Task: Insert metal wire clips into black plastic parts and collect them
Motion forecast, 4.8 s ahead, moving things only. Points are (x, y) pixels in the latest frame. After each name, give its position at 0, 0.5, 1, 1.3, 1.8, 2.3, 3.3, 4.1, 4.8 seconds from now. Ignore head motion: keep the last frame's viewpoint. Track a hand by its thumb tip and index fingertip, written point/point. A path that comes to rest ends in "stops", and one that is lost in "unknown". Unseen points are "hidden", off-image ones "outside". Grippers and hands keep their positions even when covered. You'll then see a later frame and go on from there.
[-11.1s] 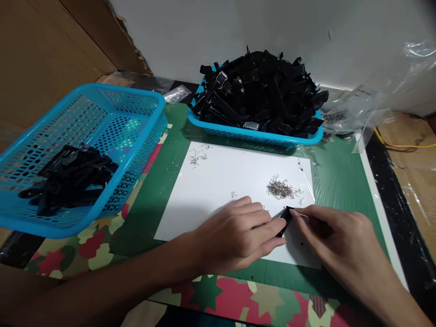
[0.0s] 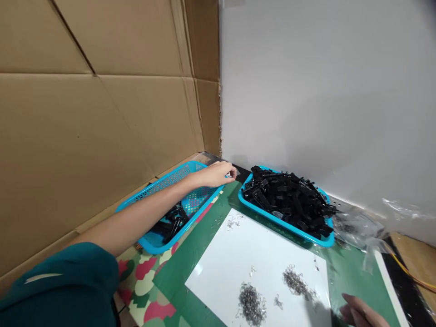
black plastic part: hidden hidden hidden (199, 190) (279, 249) (282, 230) (288, 241) (294, 250) (304, 277)
thin metal pin tool: hidden hidden (329, 304) (312, 299) (297, 294) (304, 295) (309, 300) (324, 296) (314, 302)
left hand: (233, 178)/(234, 180) (189, 214)/(192, 213) (211, 198)/(208, 196) (206, 194)/(198, 190) (276, 246)/(277, 236) (283, 226)/(279, 220) (291, 256)/(294, 225) (294, 259)/(299, 253) (301, 300)/(299, 310)

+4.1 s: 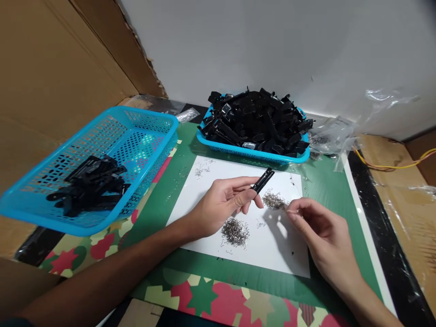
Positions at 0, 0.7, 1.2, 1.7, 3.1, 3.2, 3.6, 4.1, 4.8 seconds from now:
black plastic part: (262, 182) (273, 202) (272, 196) (276, 204) (284, 212) (285, 213) (295, 221) (282, 235) (276, 239)
thin metal pin tool: (292, 211) (283, 220) (282, 218) (281, 240) (283, 242) (286, 244) (291, 244) (291, 237) (301, 222)
left hand: (261, 191)/(267, 182) (271, 223)/(270, 231) (267, 215)/(274, 225) (268, 223)/(275, 195) (270, 229)/(286, 198) (271, 229)/(290, 201) (280, 242)/(294, 213) (278, 239)/(278, 232) (277, 244)/(278, 237)
right hand: (289, 213)/(287, 218) (276, 224)/(277, 224) (285, 224)/(281, 224) (286, 235)/(278, 223) (288, 233)/(277, 226) (294, 236)/(280, 227) (307, 239)/(293, 234) (300, 243)/(285, 232) (287, 230)/(286, 236)

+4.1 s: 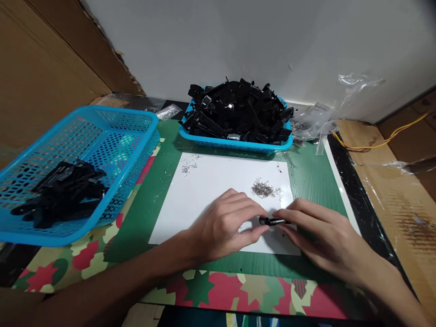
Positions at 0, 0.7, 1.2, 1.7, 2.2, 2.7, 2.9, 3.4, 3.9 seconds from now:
black plastic part: (270, 221) (265, 225) (264, 228) (257, 193) (259, 186) (263, 180) (263, 179) (269, 189) (263, 190)
thin metal pin tool: (279, 222) (286, 206) (284, 217) (294, 185) (287, 187) (287, 188) (287, 190) (280, 207) (273, 207)
left hand: (266, 226)/(266, 219) (266, 231)/(267, 224) (265, 231)/(263, 228) (248, 196)/(245, 193) (251, 196)/(252, 190) (251, 198)/(265, 196) (249, 200)/(264, 201) (266, 220)/(268, 213) (262, 211)/(264, 211)
right hand: (286, 226)/(272, 218) (274, 215)/(273, 221) (276, 224)/(268, 228) (291, 188)/(291, 194) (281, 193)/(280, 197) (280, 195)/(280, 196) (282, 195)/(284, 200) (266, 211)/(266, 214) (268, 211)/(265, 207)

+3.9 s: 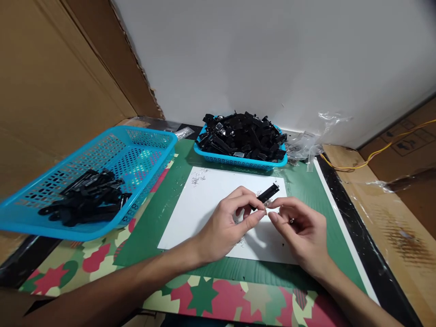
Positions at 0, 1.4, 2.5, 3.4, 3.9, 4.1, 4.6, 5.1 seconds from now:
black plastic part: (266, 195) (268, 223) (266, 222) (267, 220) (266, 214) hidden hidden hidden
thin metal pin tool: (274, 210) (281, 214) hidden (285, 204) (294, 199) (303, 196) stops
left hand: (265, 213)/(266, 214) (273, 235)/(271, 227) (266, 232)/(267, 228) (265, 230)/(267, 227) (265, 215)/(266, 215) (250, 166)/(249, 165) (228, 122)/(231, 126) (224, 126)/(224, 127)
right hand: (270, 213)/(268, 210) (274, 215)/(281, 224) (308, 195)/(298, 192) (270, 206)/(278, 212) (279, 200)/(280, 208) (290, 197)/(289, 204) (300, 198)/(294, 196) (300, 199)/(294, 193)

